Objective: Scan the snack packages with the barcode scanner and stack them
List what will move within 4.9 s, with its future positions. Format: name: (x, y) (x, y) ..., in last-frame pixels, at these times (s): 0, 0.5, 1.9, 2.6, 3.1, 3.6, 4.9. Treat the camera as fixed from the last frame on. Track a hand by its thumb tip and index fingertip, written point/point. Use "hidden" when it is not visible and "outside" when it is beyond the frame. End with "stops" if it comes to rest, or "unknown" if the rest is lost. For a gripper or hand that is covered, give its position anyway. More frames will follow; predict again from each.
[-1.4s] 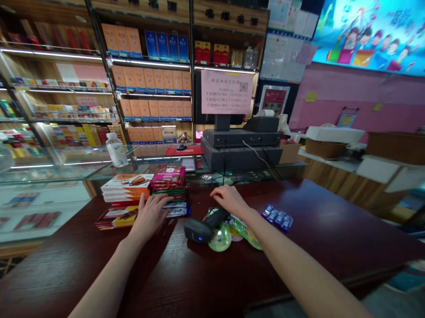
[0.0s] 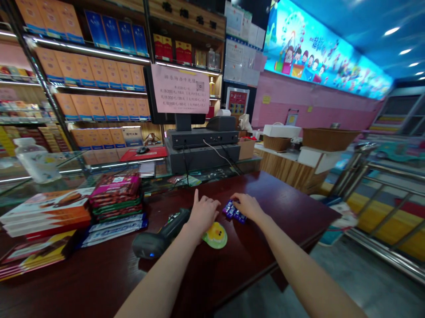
small purple candy pack: (228, 208) (225, 208) (167, 186) (146, 201) (149, 203) (149, 204) (121, 205)
left hand: (217, 213)/(220, 207) (223, 215)/(221, 210) (151, 195)/(160, 182) (132, 211)/(130, 194) (134, 213)/(138, 204) (133, 214)/(139, 205) (110, 212)/(115, 203)
right hand: (234, 202)/(231, 200) (227, 201)/(223, 200) (179, 188)/(175, 182) (161, 199)/(158, 194) (161, 202)/(159, 197) (160, 203)/(159, 203) (179, 225)/(158, 215)

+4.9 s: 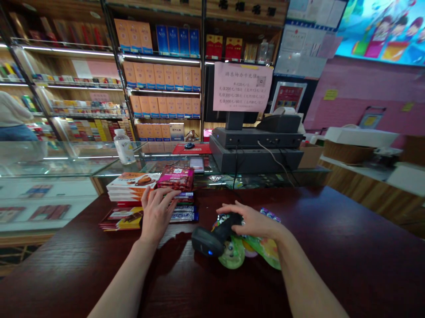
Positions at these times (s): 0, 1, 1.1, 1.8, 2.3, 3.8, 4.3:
black handheld barcode scanner: (214, 238) (214, 211) (213, 212) (212, 213) (206, 229) (210, 238) (210, 238)
small purple candy pack: (184, 195) (179, 194) (179, 195) (179, 195) (179, 194) (192, 210) (170, 215)
left hand: (176, 199)/(180, 192) (171, 198)/(175, 191) (171, 198)/(175, 192) (170, 198)/(174, 193) (171, 198)/(175, 190) (189, 207)/(195, 202) (172, 214)/(175, 209)
right hand: (236, 229)/(216, 213) (225, 222)/(213, 202) (224, 222)/(214, 200) (223, 224)/(212, 203) (221, 236)/(203, 218) (199, 203)/(195, 205) (180, 210)/(178, 207)

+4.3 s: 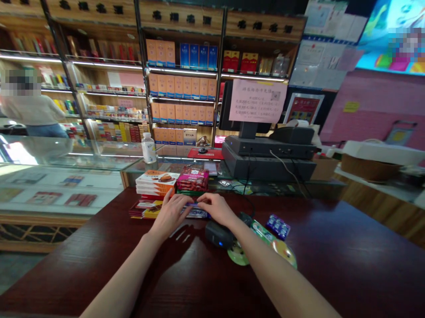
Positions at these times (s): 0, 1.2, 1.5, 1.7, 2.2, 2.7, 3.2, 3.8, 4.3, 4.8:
small purple candy pack: (195, 205) (182, 216) (181, 216) (181, 215) (182, 216) (186, 216) stops
left hand: (191, 208)/(193, 204) (174, 218)/(179, 213) (172, 217)/(178, 210) (174, 216)/(178, 209) (175, 217)/(178, 209) (179, 218)/(181, 211) (190, 210)/(190, 205) (230, 204)/(230, 201) (252, 210)/(252, 207) (272, 224)/(270, 219)
right hand: (198, 205)/(196, 203) (194, 219)/(187, 220) (193, 219)/(184, 221) (192, 220)/(185, 219) (197, 214)/(189, 213) (216, 213)/(207, 210) (237, 210)/(228, 208) (261, 210)/(250, 208) (275, 216)/(265, 212) (276, 221)/(268, 214)

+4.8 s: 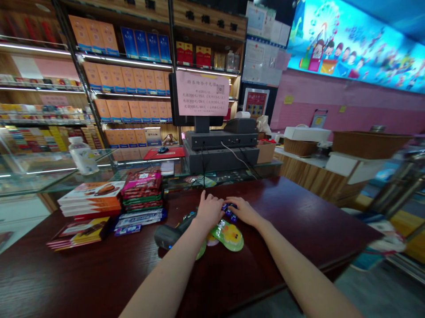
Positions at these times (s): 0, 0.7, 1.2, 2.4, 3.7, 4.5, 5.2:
black handheld barcode scanner: (173, 234) (173, 234) (173, 234) (173, 234) (173, 234) (172, 236) (165, 219)
small purple candy pack: (225, 208) (225, 205) (220, 196) (165, 199) (152, 202) (143, 202) (144, 202)
left hand: (224, 212)/(223, 208) (220, 210)/(221, 202) (211, 197)/(218, 187) (154, 204)/(156, 194) (140, 211)/(145, 207) (132, 210)/(135, 205) (132, 210)/(135, 206)
right hand: (229, 207)/(223, 203) (228, 203)/(223, 198) (227, 198)/(223, 191) (179, 199)/(174, 196) (171, 204)/(162, 203) (189, 241)/(173, 229) (173, 228)/(166, 207)

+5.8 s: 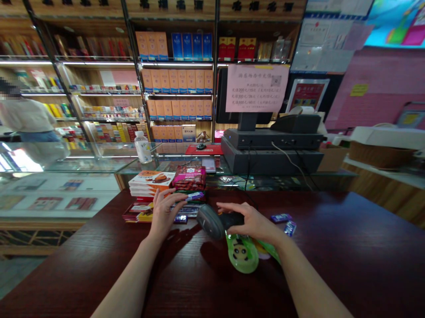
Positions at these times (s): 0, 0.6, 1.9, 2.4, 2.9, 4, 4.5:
black handheld barcode scanner: (218, 221) (222, 232) stops
small purple candy pack: (195, 196) (195, 201) (196, 205) (196, 211) (196, 218) stops
left hand: (184, 202)/(186, 198) (184, 201)/(186, 197) (190, 203)/(190, 200) (189, 212)/(191, 206) (190, 221)/(192, 218) (191, 216)/(193, 211) (201, 206)/(205, 204)
right hand: (227, 232)/(217, 205) (234, 241)/(219, 222) (206, 207)/(203, 201) (205, 214)/(203, 210) (209, 219)/(204, 217) (217, 212)/(210, 211) (241, 209)/(231, 208)

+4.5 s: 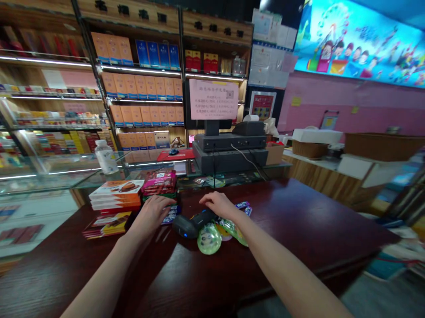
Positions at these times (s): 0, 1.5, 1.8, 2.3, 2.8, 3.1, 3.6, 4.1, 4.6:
small purple candy pack: (242, 206) (242, 204) (242, 202) (225, 193) (192, 195) (180, 196) (176, 199) stops
left hand: (170, 207)/(175, 204) (237, 208)/(235, 205) (237, 206)/(236, 203) (217, 196)/(219, 193) (183, 201)/(187, 194) (170, 202)/(173, 191) (166, 204)/(166, 195) (167, 206)/(168, 203) (163, 205)/(165, 203)
right hand: (207, 203)/(199, 204) (251, 204)/(244, 201) (252, 204)/(244, 198) (234, 194)/(229, 188) (205, 195)/(198, 191) (194, 197)/(185, 192) (192, 200)/(181, 192) (191, 202)/(181, 197) (189, 202)/(179, 199)

